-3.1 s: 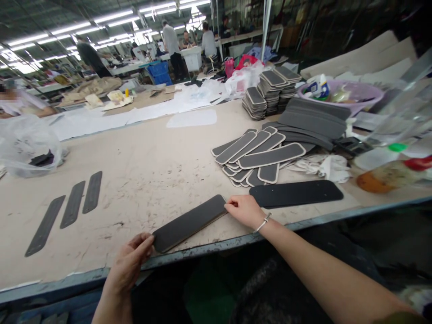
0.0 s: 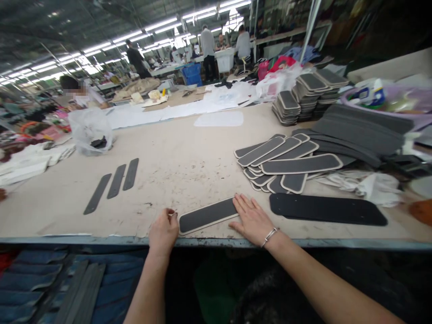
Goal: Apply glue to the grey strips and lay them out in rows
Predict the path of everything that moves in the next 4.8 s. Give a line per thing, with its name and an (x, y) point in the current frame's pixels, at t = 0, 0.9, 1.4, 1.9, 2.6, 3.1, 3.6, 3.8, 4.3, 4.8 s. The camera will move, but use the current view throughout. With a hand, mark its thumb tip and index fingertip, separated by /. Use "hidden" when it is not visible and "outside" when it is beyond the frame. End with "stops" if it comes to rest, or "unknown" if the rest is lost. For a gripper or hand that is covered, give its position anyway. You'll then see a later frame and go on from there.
grey strip: (209, 215) (208, 213) (215, 189) (271, 158) (275, 161) stops
grey strip: (131, 174) (131, 174) (131, 174) (131, 174) (131, 174) (129, 172) (145, 167) (170, 191) (229, 217) (216, 212)
beige and black backing panel: (209, 217) (210, 215) (217, 192) (273, 158) (275, 162) stops
beige and black backing panel: (327, 209) (327, 209) (338, 209) (339, 205) (221, 213) (219, 213) (220, 211) (215, 213) (228, 206) (228, 206)
left hand: (177, 214)/(176, 213) (191, 224)/(191, 210) (218, 186)/(211, 182) (282, 195)/(281, 180) (157, 212)/(164, 202) (141, 184)/(137, 180) (135, 183)/(138, 182) (151, 199)/(154, 201) (191, 206)/(192, 210) (188, 207)/(187, 211)
right hand: (230, 222)/(233, 199) (231, 224)/(236, 198) (298, 215)/(293, 200) (293, 202)/(288, 200) (241, 222)/(231, 218) (235, 223)/(228, 211) (237, 221)/(230, 210) (241, 216)/(236, 204) (266, 191)/(261, 191) (255, 210)/(254, 201)

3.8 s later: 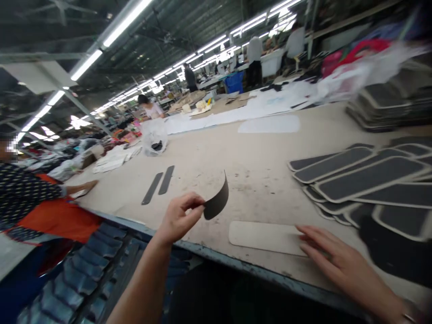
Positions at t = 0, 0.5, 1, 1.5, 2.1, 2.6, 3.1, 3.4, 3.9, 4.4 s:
grey strip: (219, 200) (292, 249) (265, 233) (269, 236) (272, 237) (271, 236) (271, 237) (271, 236) (269, 237) (267, 237)
beige and black backing panel: (270, 238) (292, 234) (292, 234) (281, 240) (281, 241) (282, 240) (280, 241) stops
left hand: (204, 207)/(206, 208) (246, 224)/(245, 229) (233, 220)/(230, 223) (234, 223)/(233, 228) (237, 225)/(232, 231) (237, 224)/(232, 231) (238, 224)/(232, 230) (238, 226)/(232, 230) (239, 226)/(232, 230) (239, 226)/(229, 226)
right hand: (308, 251)/(298, 232) (362, 229)/(348, 225) (329, 247)/(327, 234) (330, 250)/(326, 238) (333, 252)/(324, 238) (334, 251)/(324, 238) (330, 251)/(323, 239) (331, 252)/(322, 238) (329, 251)/(321, 239) (268, 263)/(268, 227)

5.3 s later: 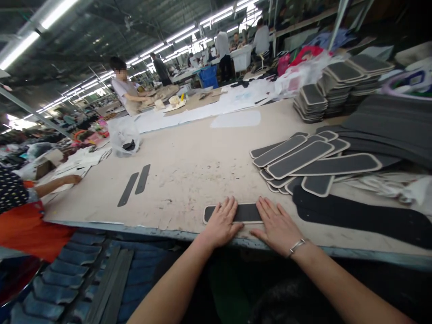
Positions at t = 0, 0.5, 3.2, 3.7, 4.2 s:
grey strip: (240, 213) (248, 214) hidden hidden (299, 157)
grey strip: (142, 179) (142, 179) (140, 179) (194, 201) (244, 207)
beige and black backing panel: (240, 215) (247, 215) hidden hidden (299, 158)
beige and black backing panel: (361, 217) (361, 217) hidden hidden (247, 222)
left hand: (244, 228)/(240, 205) (215, 218)/(216, 203) (146, 188)/(145, 188) (175, 204)/(177, 202) (204, 204)/(205, 203)
right hand: (253, 229)/(258, 204) (268, 220)/(272, 201) unknown

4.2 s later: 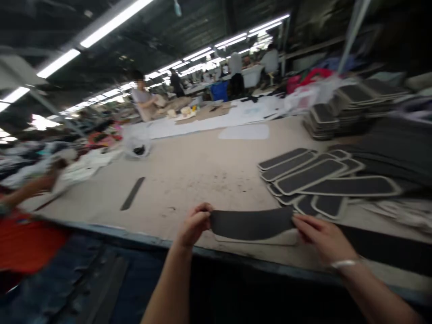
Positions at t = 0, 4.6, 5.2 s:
beige and black backing panel: (255, 240) (254, 231) (256, 230)
left hand: (211, 217)/(212, 216) (220, 225)/(220, 229) (222, 221)/(218, 228)

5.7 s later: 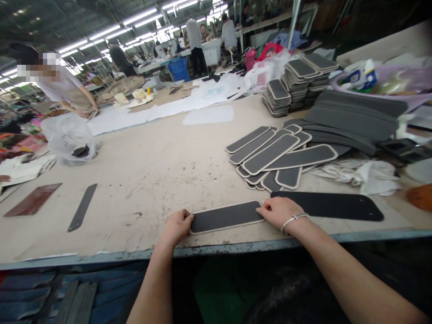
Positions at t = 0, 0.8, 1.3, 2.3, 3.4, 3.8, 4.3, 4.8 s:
left hand: (192, 215)/(191, 223) (193, 214)/(191, 222) (193, 214)/(191, 222) (238, 237)/(231, 207) (207, 226)/(202, 206) (205, 226)/(202, 207) (203, 225)/(202, 209) (204, 225)/(205, 208)
right hand: (258, 208)/(268, 217) (258, 208)/(265, 215) (257, 207)/(265, 216) (254, 206)/(265, 210) (237, 236)/(247, 204) (209, 249)/(216, 211) (241, 236)/(247, 205) (242, 237)/(248, 204)

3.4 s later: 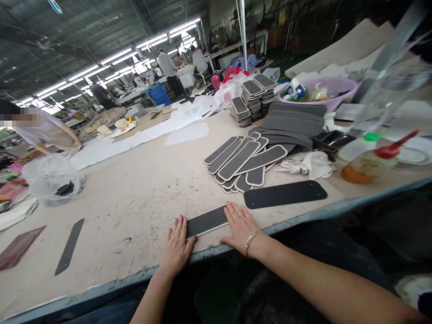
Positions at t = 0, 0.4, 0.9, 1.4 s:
right hand: (217, 239)/(224, 208) (191, 255)/(196, 221) (219, 238)/(223, 209) (220, 239)/(223, 208)

